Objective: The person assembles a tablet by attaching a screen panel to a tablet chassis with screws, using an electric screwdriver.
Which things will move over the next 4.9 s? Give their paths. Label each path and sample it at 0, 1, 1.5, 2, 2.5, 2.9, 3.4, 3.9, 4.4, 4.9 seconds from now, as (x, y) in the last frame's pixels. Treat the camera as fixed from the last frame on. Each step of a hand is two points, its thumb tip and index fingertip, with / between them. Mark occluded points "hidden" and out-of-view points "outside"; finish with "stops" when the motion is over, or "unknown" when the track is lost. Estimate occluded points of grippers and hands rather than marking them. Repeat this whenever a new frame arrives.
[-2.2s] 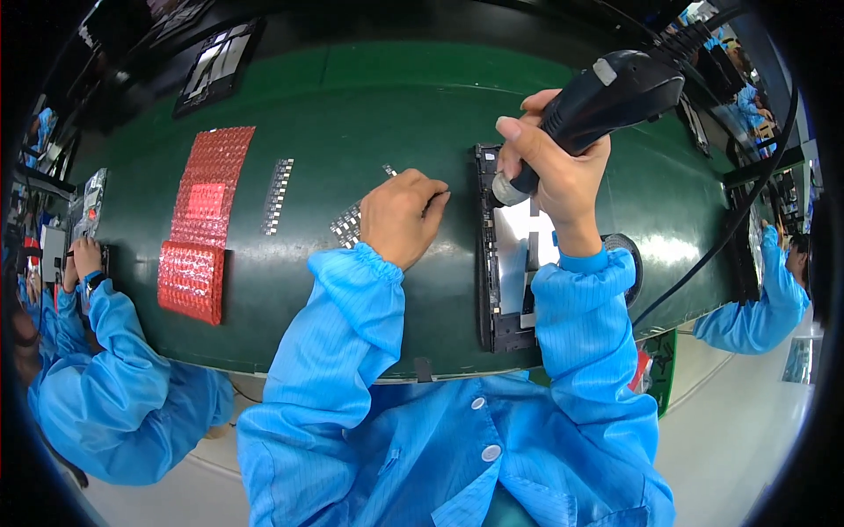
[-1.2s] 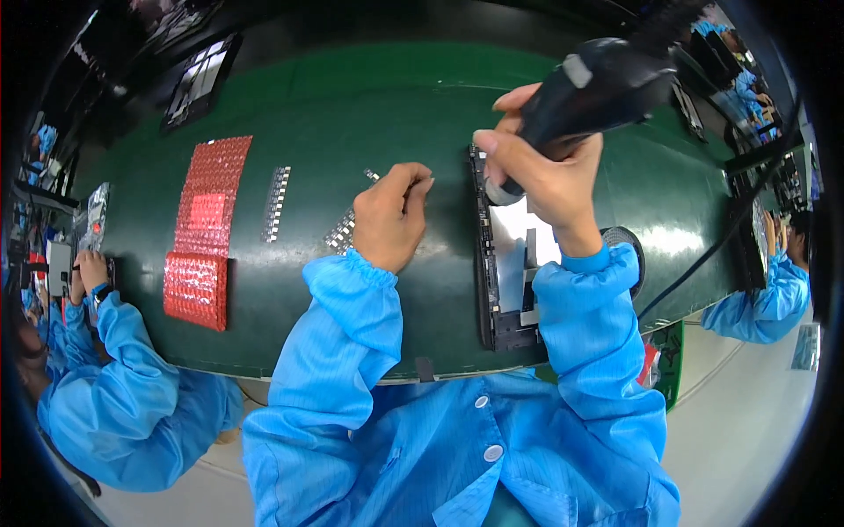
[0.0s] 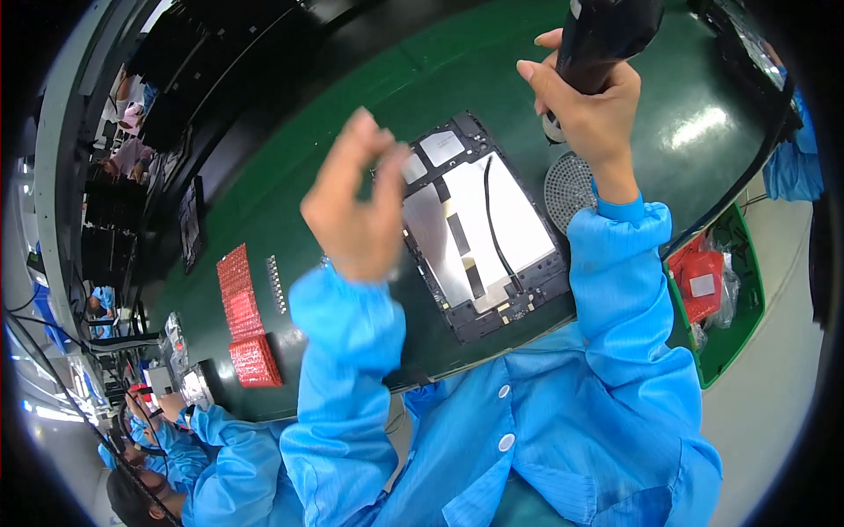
black electric screwdriver: (596, 46) (503, 108) (520, 104) (538, 102) (541, 106) (527, 83) (522, 78) (509, 80) (497, 37) (512, 71)
open black tablet chassis: (475, 227) (289, 82) (156, 187) stops
left hand: (408, 171)/(383, 131) (371, 131)/(362, 120) (455, 197)/(453, 175) (476, 210)/(475, 190) (480, 215)/(477, 190) (484, 217)/(481, 202) (486, 209)/(479, 201) (487, 215)/(483, 206) (486, 218)/(482, 209) (490, 225)/(485, 216)
right hand: (525, 66)/(538, 44) (453, 143)/(462, 122) (472, 136)/(478, 102) (493, 133)/(497, 92) (503, 132)/(509, 77) (514, 112)/(525, 68) (529, 111)/(541, 74) (510, 131)/(523, 88) (496, 121)/(517, 66) (504, 127)/(532, 75)

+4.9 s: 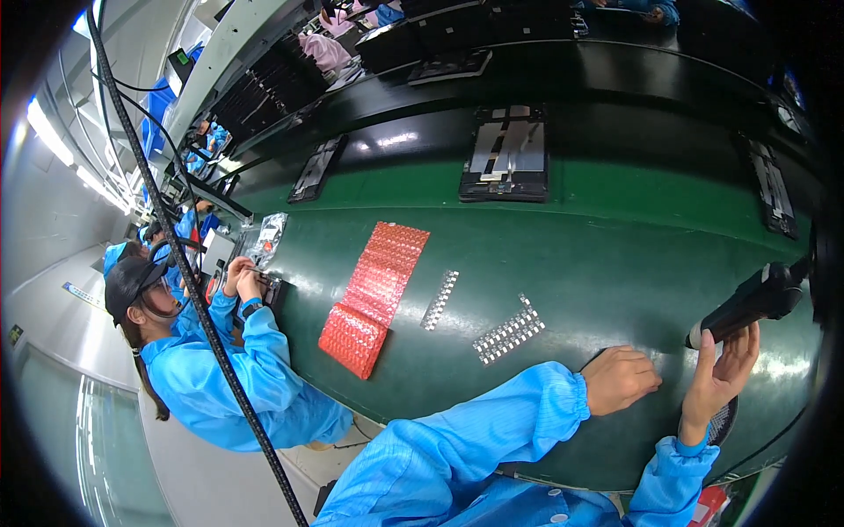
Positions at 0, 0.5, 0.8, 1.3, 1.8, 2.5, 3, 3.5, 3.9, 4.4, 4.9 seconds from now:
black electric screwdriver: (748, 303) (752, 281) (756, 290) (751, 295) (746, 278) (773, 296) (713, 267) (736, 284) (674, 294) (723, 313) (701, 322)
left hand: (649, 391)/(653, 383) (649, 390)/(653, 382) (649, 392)/(651, 384) (649, 392)/(652, 384) (650, 387)/(651, 381) (648, 389)/(653, 382) (640, 389)/(648, 382) (641, 388)/(649, 383) (640, 388)/(650, 381) (639, 389)/(650, 379) (632, 395)/(652, 381)
right hand: (715, 338)/(754, 316) (709, 333)/(747, 306) (709, 333)/(747, 309) (707, 332)/(743, 305) (716, 327)/(754, 304) (711, 331)/(753, 311) (692, 332)/(731, 304) (685, 336)/(719, 306) (662, 348)/(690, 319) (670, 348)/(700, 319) (641, 369)/(679, 328)

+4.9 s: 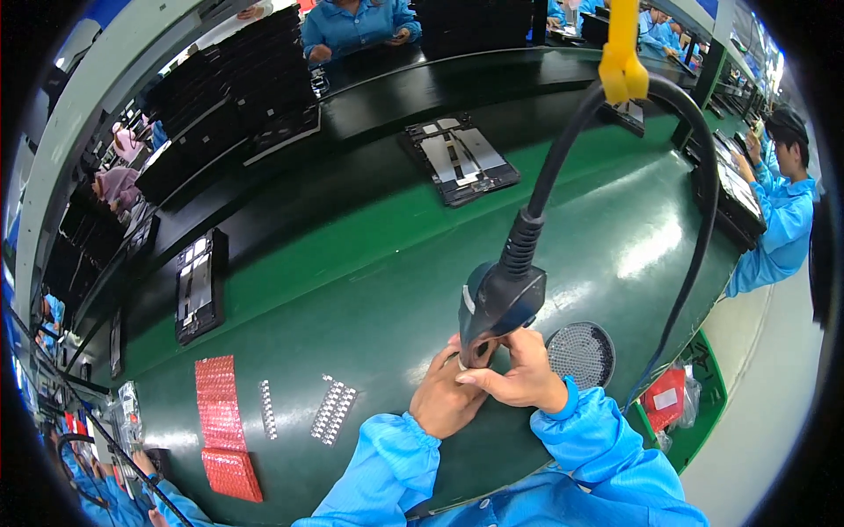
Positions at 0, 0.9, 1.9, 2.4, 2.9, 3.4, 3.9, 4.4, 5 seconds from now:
black electric screwdriver: (496, 306) (504, 289) (494, 301) (469, 312) (452, 355) (438, 358) (446, 346) (492, 321) (682, 277)
open black tablet chassis: (459, 159) (459, 159) (459, 159) (459, 159) (459, 159) (453, 163) (457, 170) (495, 271) (477, 379)
left hand: (484, 394)/(493, 373) (488, 394)/(499, 384) (456, 368)/(458, 360) (406, 320)/(402, 308) (394, 244)/(396, 230) (370, 228)/(379, 200) (375, 213)/(373, 188) (417, 364)/(416, 334) (477, 473)/(470, 444)
right hand: (459, 379)/(473, 325) (468, 365)/(480, 324) (462, 363)/(477, 314) (454, 361)/(470, 303) (450, 391)/(449, 332) (448, 384)/(446, 331) (456, 391)/(447, 320) (490, 368)/(503, 298) (618, 297)/(637, 265)

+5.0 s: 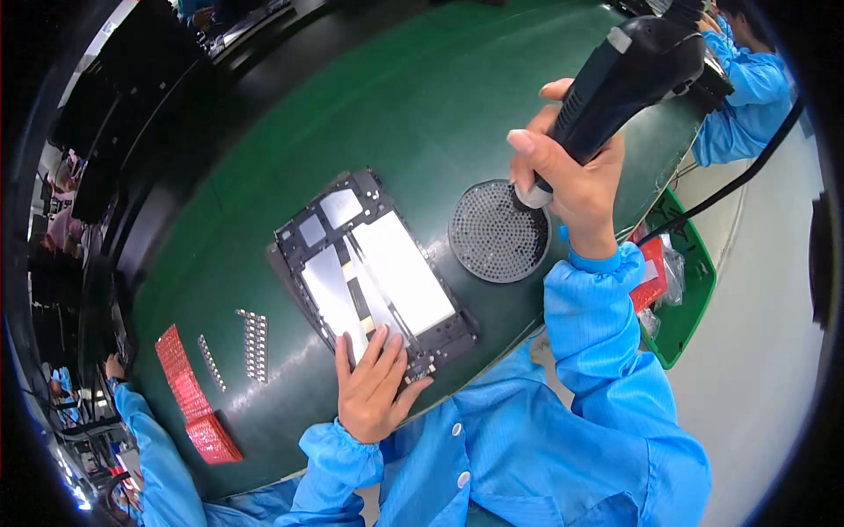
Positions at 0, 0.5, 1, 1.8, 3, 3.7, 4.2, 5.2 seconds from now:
black electric screwdriver: (609, 99) (565, 110) (561, 112) (536, 135) (569, 117) (394, 125) (245, 168) (243, 193)
open black tablet chassis: (373, 277) (374, 248) (381, 248) (374, 261) stops
left hand: (421, 386)/(399, 354) (414, 342)/(400, 316) (308, 261)/(283, 217) (320, 252)/(308, 230) (298, 290)/(295, 283) (315, 273)/(315, 271) (314, 262)/(314, 267) (314, 265)/(314, 270)
right hand: (510, 136)/(534, 91) (476, 161)/(497, 114) (475, 163)/(497, 114) (469, 178)/(483, 133) (482, 164)/(498, 116) (319, 214)/(316, 127) (230, 249)/(222, 201) (238, 271)/(224, 234)

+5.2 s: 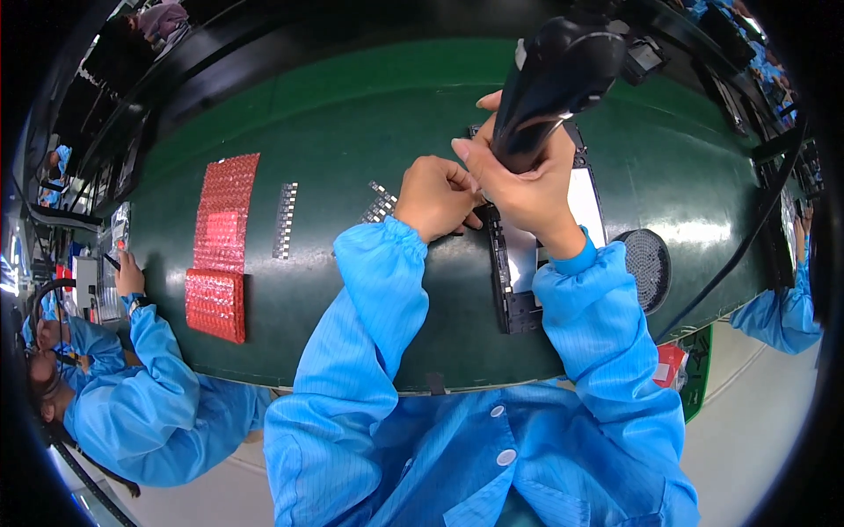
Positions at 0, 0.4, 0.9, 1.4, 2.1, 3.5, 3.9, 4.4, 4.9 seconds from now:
black electric screwdriver: (547, 95) (677, 133) (737, 233) (726, 227) (723, 231) (560, 74) (556, 84) (702, 150) (646, 208)
open black tablet chassis: (538, 235) (538, 235) (538, 235) (538, 235) (538, 235) (538, 235) (538, 235) (531, 205) (417, 71)
wide strip of metal clips: (378, 206) (380, 224) (381, 243) (380, 232) hidden (353, 226) stops
left hand: (483, 193)/(477, 198) (421, 181)/(406, 171) (395, 212)/(378, 191) (388, 202)/(380, 196) (443, 215)/(442, 196) (407, 194)/(422, 187) (447, 226)/(459, 207) (522, 314)/(530, 286) (386, 145)/(383, 125)
right hand: (463, 146)/(483, 105) (584, 125)/(616, 84) (683, 217)/(706, 198) (667, 215)/(692, 194) (667, 214)/(692, 194) (477, 113)/(497, 77) (467, 130)/(489, 92) (607, 135)/(643, 95) (571, 227)/(592, 190)

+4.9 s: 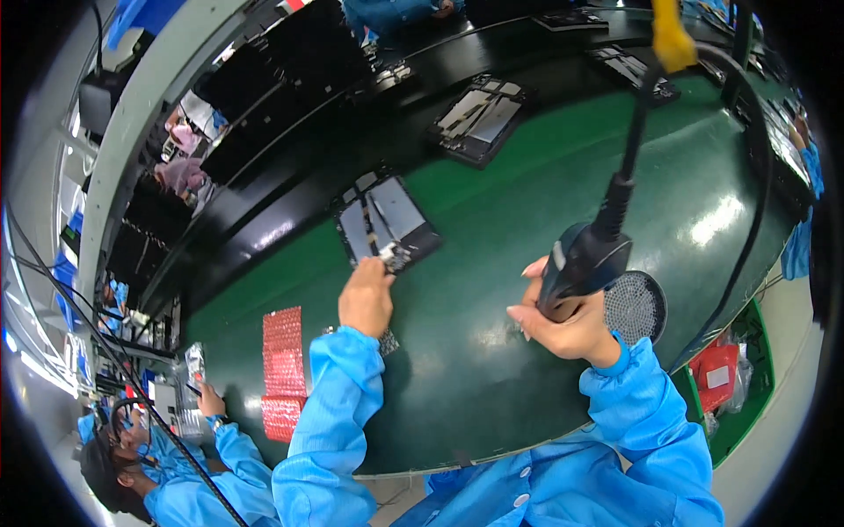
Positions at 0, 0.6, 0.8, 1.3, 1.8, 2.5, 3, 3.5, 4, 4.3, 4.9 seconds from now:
black electric screwdriver: (580, 267) (491, 313) (485, 327) (516, 313) (522, 310) (640, 218) (661, 221) (654, 237) (620, 225) (651, 197) (703, 219)
open black tablet chassis: (385, 221) (350, 182) (350, 182) (337, 162) (332, 197) stops
open black tablet chassis: (479, 119) (479, 119) (479, 119) (479, 119) (475, 119) (507, 250) (515, 295) (515, 295) (515, 295) (515, 295) (524, 307)
left hand: (389, 281)/(382, 266) (409, 195)/(419, 171) (408, 170)/(412, 155) (378, 162)/(386, 147) (430, 163)/(443, 130) (488, 343)/(504, 312) (396, 222)/(391, 217) (368, 188)/(356, 190) (368, 191)/(359, 189) (459, 268)/(451, 265) (542, 396)/(535, 395)
right hand: (514, 314)/(523, 278) (499, 340)/(498, 295) (500, 346)/(497, 298) (514, 338)/(510, 291) (515, 341)/(511, 295) (584, 277)/(596, 241) (597, 267)/(610, 224) (584, 284)/(603, 238) (579, 272)/(590, 244) (596, 255)/(615, 219) (644, 240)/(660, 214)

